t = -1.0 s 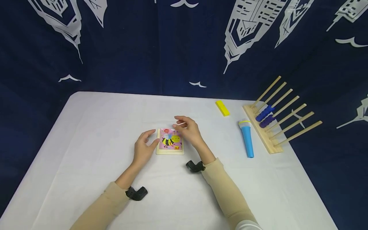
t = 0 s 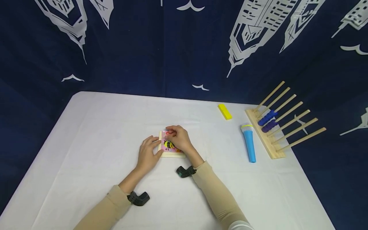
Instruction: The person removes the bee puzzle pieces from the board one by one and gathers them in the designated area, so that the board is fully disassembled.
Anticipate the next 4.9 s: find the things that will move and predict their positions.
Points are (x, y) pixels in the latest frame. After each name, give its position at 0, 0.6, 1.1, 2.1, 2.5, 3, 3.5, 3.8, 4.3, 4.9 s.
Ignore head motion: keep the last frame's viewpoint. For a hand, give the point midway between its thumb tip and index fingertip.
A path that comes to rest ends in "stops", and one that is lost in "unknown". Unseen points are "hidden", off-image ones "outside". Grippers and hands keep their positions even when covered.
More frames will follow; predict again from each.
pink corner puzzle piece with red mark: (164, 134) (165, 134) (165, 134) (189, 128) (196, 131) stops
right hand: (170, 133) (170, 134) (169, 134) (194, 126) (201, 129) (201, 131) (190, 127) (180, 128) (175, 131) (175, 133)

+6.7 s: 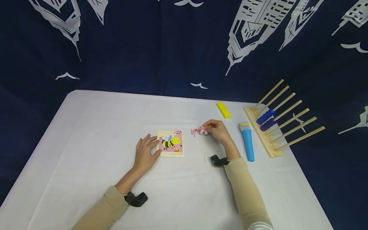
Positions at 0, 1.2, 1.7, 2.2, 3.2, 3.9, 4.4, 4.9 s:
pink corner puzzle piece with bee antennae: (178, 134) (178, 134) (178, 134) (178, 134) (178, 131) (211, 131) (211, 134) (212, 134)
right hand: (208, 127) (190, 126) (181, 129) (180, 132) (182, 131) (215, 127) (216, 130) (207, 125)

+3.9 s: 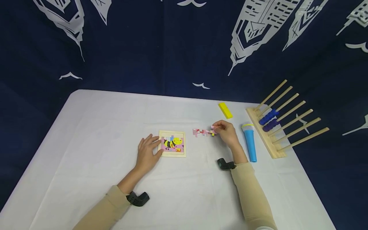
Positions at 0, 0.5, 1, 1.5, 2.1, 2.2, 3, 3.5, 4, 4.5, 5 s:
puzzle piece with bee tail: (164, 141) (164, 141) (164, 141) (164, 141) (164, 141) (164, 141) (164, 141) (165, 139) (166, 139) (192, 137) (197, 141)
right hand: (217, 127) (218, 131) (209, 125) (181, 129) (169, 134) (169, 134) (169, 139) (169, 140) (171, 135) (194, 134) (201, 137)

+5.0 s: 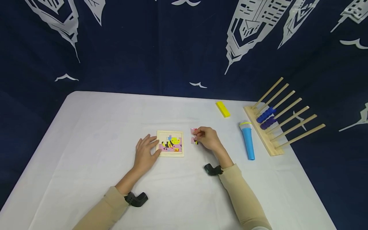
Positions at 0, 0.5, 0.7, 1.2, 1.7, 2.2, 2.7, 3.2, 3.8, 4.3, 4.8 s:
puzzle piece with bee wing and stripes: (170, 141) (170, 141) (170, 141) (170, 141) (170, 141) (170, 139) (170, 138) (177, 137) (205, 143) stops
right hand: (199, 136) (193, 131) (183, 133) (173, 136) (173, 137) (173, 139) (173, 139) (183, 133) (210, 139) (208, 136) (185, 135)

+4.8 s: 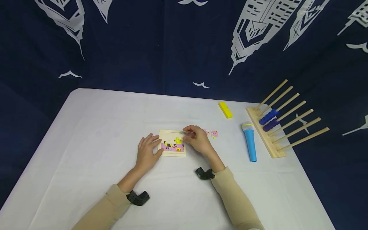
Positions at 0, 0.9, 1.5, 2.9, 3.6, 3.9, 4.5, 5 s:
puzzle piece with yellow bee face: (179, 141) (179, 141) (179, 140) (217, 141) (217, 144) stops
right hand: (188, 135) (180, 139) (181, 141) (221, 137) (220, 134) (204, 131) (172, 139) (169, 142)

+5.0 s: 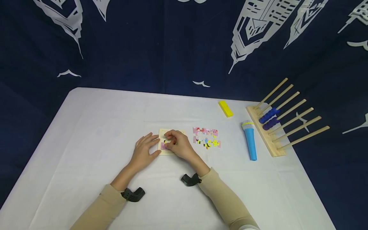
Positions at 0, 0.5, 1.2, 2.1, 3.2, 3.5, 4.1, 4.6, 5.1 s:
pink corner puzzle piece with bee leg: (164, 146) (164, 145) (164, 145) (191, 143) (197, 150) hidden hidden hidden hidden
right hand: (169, 141) (168, 142) (168, 145) (195, 139) (199, 141) (185, 140) (178, 143) (177, 144) (177, 145)

